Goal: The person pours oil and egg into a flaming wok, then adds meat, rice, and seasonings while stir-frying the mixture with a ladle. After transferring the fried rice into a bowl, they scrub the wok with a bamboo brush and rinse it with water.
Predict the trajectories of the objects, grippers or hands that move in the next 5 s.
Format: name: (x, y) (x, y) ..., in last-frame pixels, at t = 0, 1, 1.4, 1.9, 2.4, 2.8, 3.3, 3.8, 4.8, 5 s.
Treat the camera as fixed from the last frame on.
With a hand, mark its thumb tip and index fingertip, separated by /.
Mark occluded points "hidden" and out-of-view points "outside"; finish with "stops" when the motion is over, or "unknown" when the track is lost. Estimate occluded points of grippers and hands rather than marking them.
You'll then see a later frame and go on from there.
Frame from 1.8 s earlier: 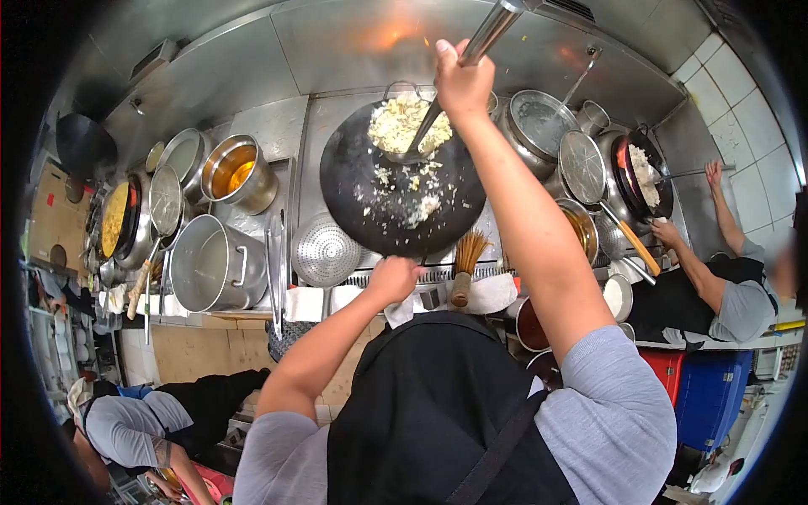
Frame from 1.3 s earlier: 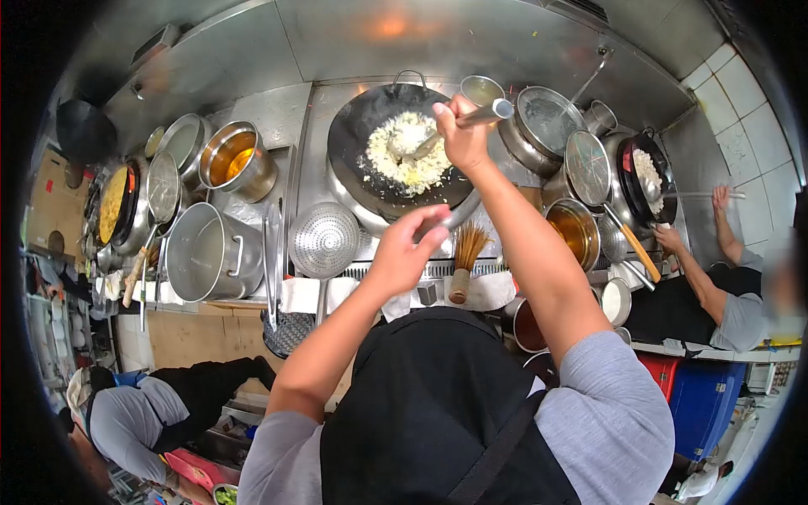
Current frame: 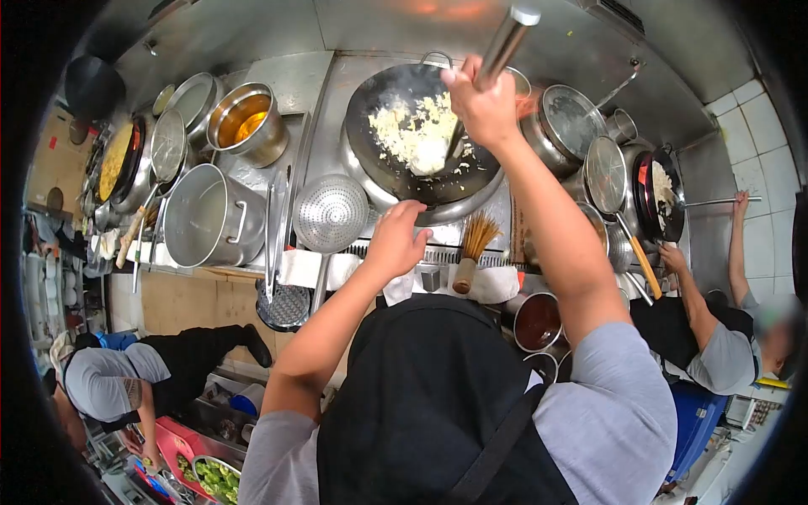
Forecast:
black wok: (420, 136) (419, 205) (427, 173) (424, 185) (426, 151) (426, 127) (427, 127) (425, 126) (426, 130) (423, 146)
long steel ladle: (467, 107) (488, 91) (492, 84) (503, 82) (508, 78) (473, 118) (463, 109) (463, 110) (510, 120) (493, 128)
left hand: (426, 229)/(420, 205) (427, 296)/(413, 302) (432, 277)/(419, 282) (432, 279)/(417, 285) (429, 253)/(416, 256) (433, 209)/(423, 214) (438, 209)/(426, 215) (437, 208)/(426, 214) (439, 206)/(427, 214) (440, 224)/(426, 232)
right hand: (444, 73)/(466, 92) outside/(521, 16) (499, 15)/(509, 38) (530, 4)/(544, 30) (505, 25)/(521, 46) (464, 103)/(477, 121) (458, 85)/(471, 106) (471, 88)/(479, 107) (528, 91)/(528, 111) (509, 80)/(523, 101)

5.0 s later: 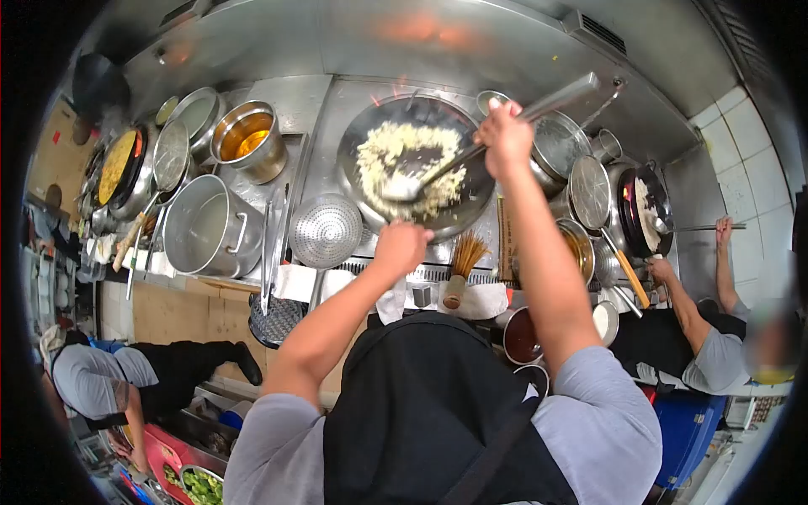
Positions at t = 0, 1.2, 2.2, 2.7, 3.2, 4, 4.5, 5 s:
black wok: (415, 164) (420, 169) (418, 167) (416, 149) (418, 150) (419, 152) (421, 193) (409, 187)
long steel ladle: (480, 146) (468, 142) (476, 104) (464, 142) (457, 138) (494, 126) (511, 146) (468, 143)
left hand: (431, 238)/(418, 246) (434, 246)/(420, 250) (419, 259)/(409, 263) (424, 226)/(414, 231) (428, 225)/(416, 232) (429, 223)/(417, 229) (439, 254)/(427, 261) (420, 259)/(419, 263)
right hand: (494, 102)/(506, 121) (469, 88)/(475, 113) (483, 56)/(489, 78) (472, 129)/(481, 149) (461, 123)/(468, 141) (521, 90)/(524, 109) (516, 75)/(536, 95) (473, 73)/(488, 107)

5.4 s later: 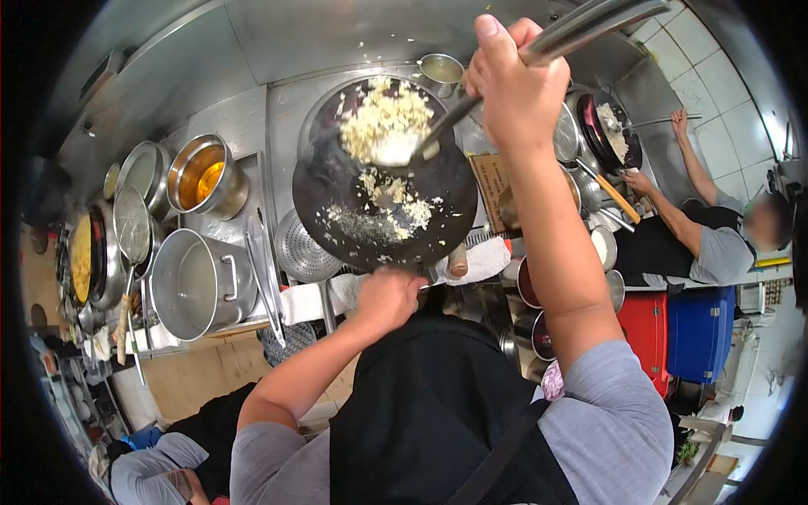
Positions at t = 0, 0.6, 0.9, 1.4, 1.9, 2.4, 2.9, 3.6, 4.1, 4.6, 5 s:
black wok: (384, 192) (381, 151) (385, 188) (380, 143) (382, 134) stops
long steel ladle: (470, 104) (431, 117) (459, 100) (450, 90) (449, 113) (426, 108) (443, 113) (453, 79) (466, 86) (444, 86) (416, 115)
left hand: (419, 275)/(412, 278) (419, 239)/(411, 245) (418, 273)/(411, 277) (407, 222)/(403, 226) (410, 206)/(399, 214) (413, 205)/(403, 211) stops
right hand: (468, 28)/(487, 64) (425, 68)/(434, 91) (471, 16)/(487, 44) (451, 24)/(472, 48) (450, 83)/(469, 97) (426, 80)/(441, 96) (428, 85)/(449, 101) (483, 37)/(487, 52) (480, 48)/(488, 64) (459, 48)/(469, 64) (397, 97)/(424, 109)

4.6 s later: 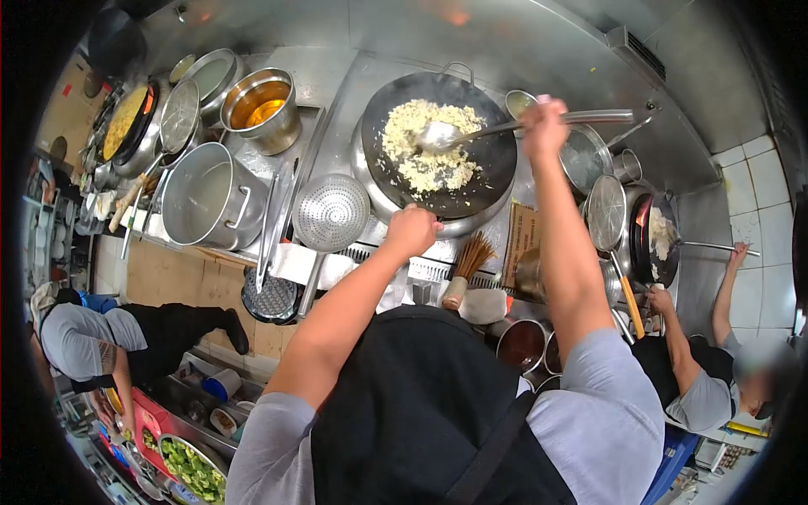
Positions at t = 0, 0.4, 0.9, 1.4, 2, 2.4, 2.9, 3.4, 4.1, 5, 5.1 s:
long steel ladle: (515, 125) (471, 140) (475, 198) (472, 197) (481, 230) (493, 369) outside outside outside outside outside
small steel bowl for chopped greens: hidden hidden hidden hidden hidden outside outside outside outside (398, 498) (414, 478)
left hand: (439, 226)/(429, 229) (437, 225)/(429, 228) (435, 226)/(426, 228) (437, 226)/(426, 228) (440, 230)/(431, 227) (440, 356)/(444, 349) (380, 482)/(382, 478) outside outside (399, 498)/(401, 493) (413, 475)/(414, 472)
right hand: (544, 94)/(547, 115) (461, 114)/(481, 138) (483, 231)/(484, 221) (453, 256)/(467, 231) (469, 281)/(487, 259) (433, 432)/(450, 408) outside/(337, 504) outside outside outside (335, 504)/outside

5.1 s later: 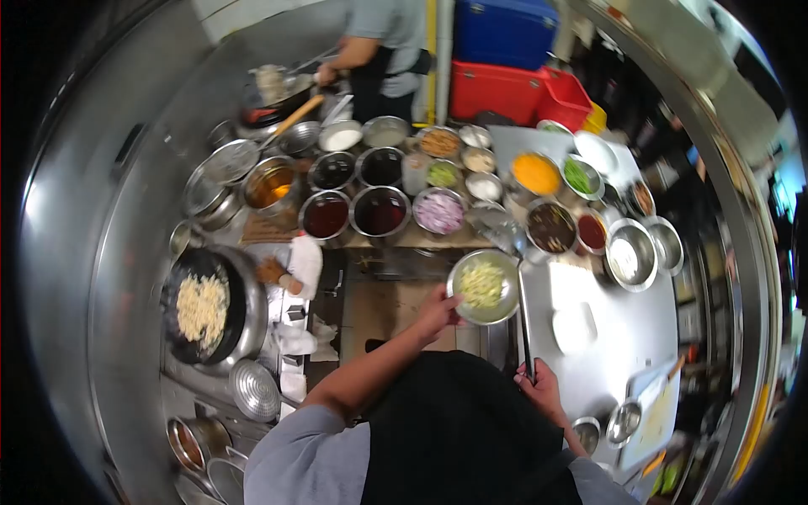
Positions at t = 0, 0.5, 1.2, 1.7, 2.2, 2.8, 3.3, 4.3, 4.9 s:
long steel ladle: (520, 290) (249, 233) (224, 265) (228, 261) (200, 336) (471, 490) (498, 494) (202, 267) (230, 254)
small steel bowl for chopped greens: (485, 287) (210, 316) (158, 318) (188, 353) (290, 435) (531, 441) (572, 440) hidden hidden
left hand: (459, 293)/(459, 292) (213, 343)/(217, 347) (168, 333)/(166, 335) (207, 364)/(208, 372) (303, 433)/(303, 434) (538, 423)/(538, 423) (573, 434)/(566, 435) (281, 367)/(281, 369) (224, 309)/(217, 314)
right hand: (517, 376)/(523, 373) (338, 307)/(319, 274) (269, 269)/(252, 256) (264, 250)/(244, 246) (243, 273)/(227, 294) (404, 429)/(415, 453) (435, 439)/(447, 460) (214, 271)/(198, 259) (276, 245)/(252, 240)

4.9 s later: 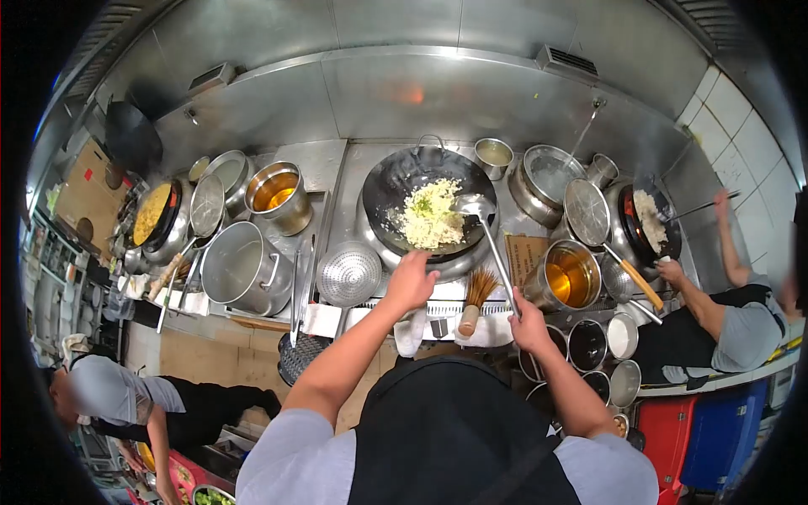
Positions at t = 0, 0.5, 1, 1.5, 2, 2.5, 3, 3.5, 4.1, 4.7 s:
black wok: (428, 202) (426, 224) (425, 207) (427, 220) (428, 202) (429, 201) (428, 221) (422, 211) stops
long steel ladle: (496, 259) (466, 319) (450, 295) (459, 247) (473, 197) (488, 155) (461, 164) (443, 176) (460, 152) (460, 161)
left hand: (435, 270)/(428, 258) (436, 279)/(422, 284) (425, 262)/(417, 268) (432, 296)/(421, 301) (435, 255)/(427, 264) (435, 257)/(427, 263) (439, 261)/(430, 269) (438, 263)/(429, 271) (436, 295)/(425, 300) (431, 283)/(421, 289)
right hand: (512, 318)/(515, 287) (498, 385)/(495, 348) (462, 355)/(470, 321) (468, 285)/(471, 256) (484, 186)/(489, 187) (507, 112)/(507, 130) (459, 106)/(470, 122) (432, 134)/(439, 151) (460, 114)/(466, 131) (459, 107)/(469, 123)

